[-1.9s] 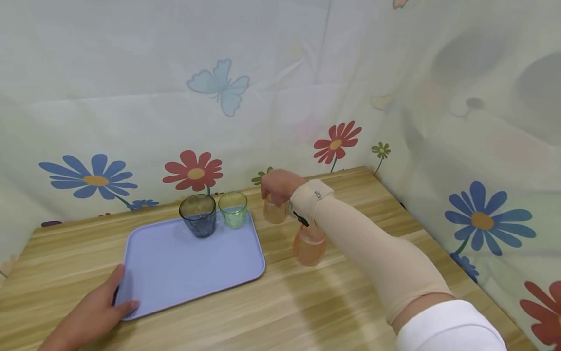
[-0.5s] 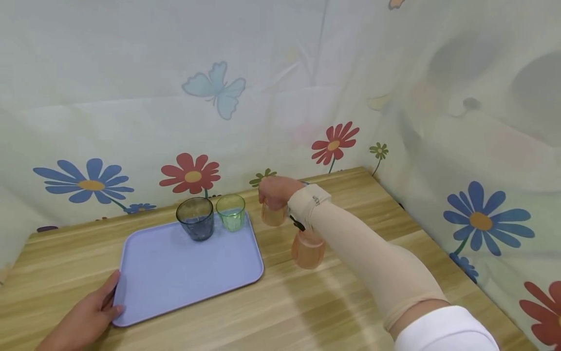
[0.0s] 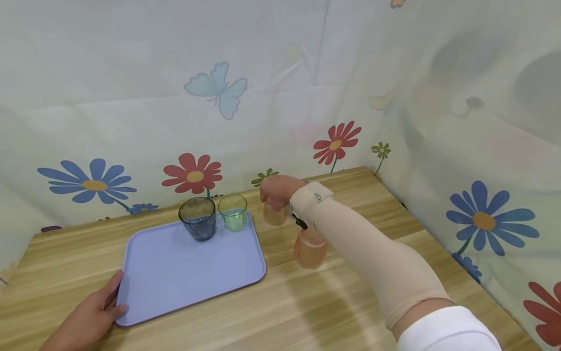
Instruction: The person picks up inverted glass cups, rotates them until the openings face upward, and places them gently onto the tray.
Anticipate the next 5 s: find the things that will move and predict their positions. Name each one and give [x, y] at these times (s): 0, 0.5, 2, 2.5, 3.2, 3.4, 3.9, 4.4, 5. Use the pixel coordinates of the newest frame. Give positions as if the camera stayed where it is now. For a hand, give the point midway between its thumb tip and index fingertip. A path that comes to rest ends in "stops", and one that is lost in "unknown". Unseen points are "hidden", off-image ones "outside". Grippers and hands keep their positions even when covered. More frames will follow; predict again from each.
pale pink clear glass cup: [275, 211] [275, 209] [276, 207] [276, 205] [277, 202] [277, 200] [277, 196] [276, 193] [275, 190]
right hand: [263, 203] [264, 202] [264, 197] [264, 194] [265, 190] [264, 189] [264, 186] stops

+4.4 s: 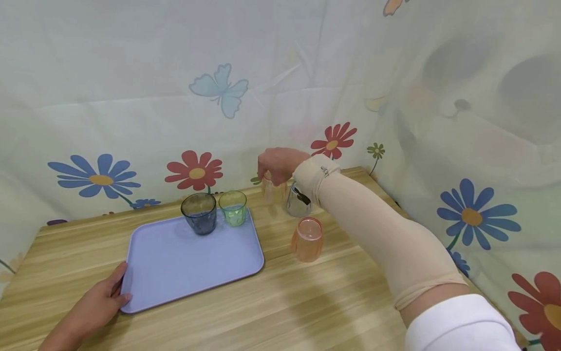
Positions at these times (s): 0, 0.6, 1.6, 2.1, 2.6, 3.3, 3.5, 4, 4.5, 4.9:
pale pink clear glass cup: [274, 189] [274, 187] [262, 188] [253, 190] [245, 193] [241, 196] [238, 197] [233, 199] [229, 202] [224, 204]
right hand: [262, 182] [262, 180] [250, 180] [241, 182] [233, 186] [228, 188] [226, 189] [220, 192] [216, 195] [212, 197]

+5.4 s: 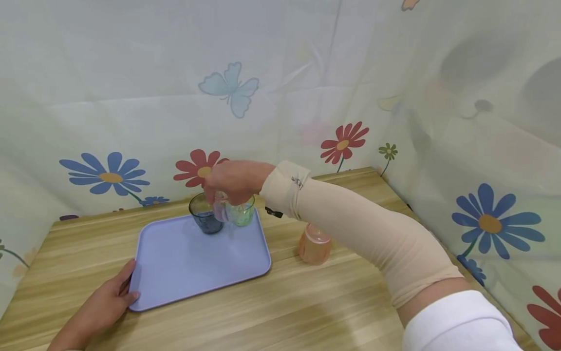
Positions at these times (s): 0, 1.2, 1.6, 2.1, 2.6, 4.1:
pale pink clear glass cup: [227, 208] [216, 212] [213, 215] [210, 218] [206, 221] [189, 228]
right hand: [216, 202] [205, 207] [200, 210] [196, 214] [192, 217] [175, 227]

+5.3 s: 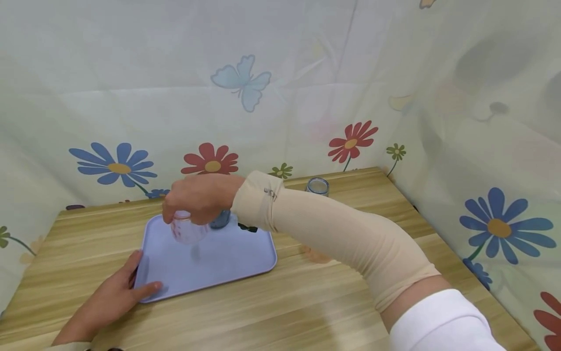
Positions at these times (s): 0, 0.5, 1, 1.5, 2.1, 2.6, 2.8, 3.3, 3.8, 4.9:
pale pink clear glass cup: [189, 226] [184, 226] [180, 228] [175, 228] [166, 225] [163, 221] [160, 217] [158, 211] [158, 210] [167, 199]
left hand: [150, 259] [161, 245] [175, 228] [175, 228] [166, 224] [160, 220] [156, 218] [150, 214] [155, 210] [158, 193]
right hand: [177, 222] [174, 223] [171, 225] [169, 224] [166, 219] [169, 213] [169, 209] [170, 205] [158, 212] [161, 199]

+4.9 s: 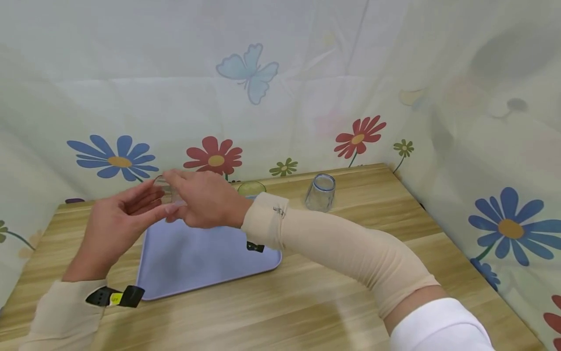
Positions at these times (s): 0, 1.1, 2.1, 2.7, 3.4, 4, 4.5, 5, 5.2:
pale pink clear glass cup: [170, 196] [173, 190] [168, 187] [166, 182] [165, 178] stops
left hand: [161, 190] [155, 185] [152, 182] [151, 175] [151, 170] stops
right hand: [164, 197] [165, 180] [160, 178] [161, 173] stops

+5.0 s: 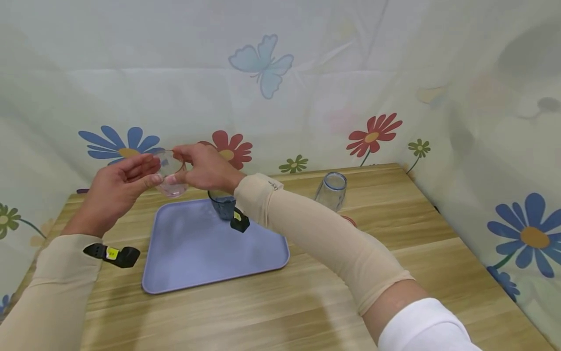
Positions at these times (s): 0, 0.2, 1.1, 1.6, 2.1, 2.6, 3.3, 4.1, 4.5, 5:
pale pink clear glass cup: [170, 174] [170, 174] [171, 176] [172, 177] [173, 178] [174, 179] [174, 181] stops
right hand: [167, 165] [167, 166] [168, 168] [169, 170] [169, 173] [171, 173] [171, 175] [172, 177] [171, 180] [172, 184]

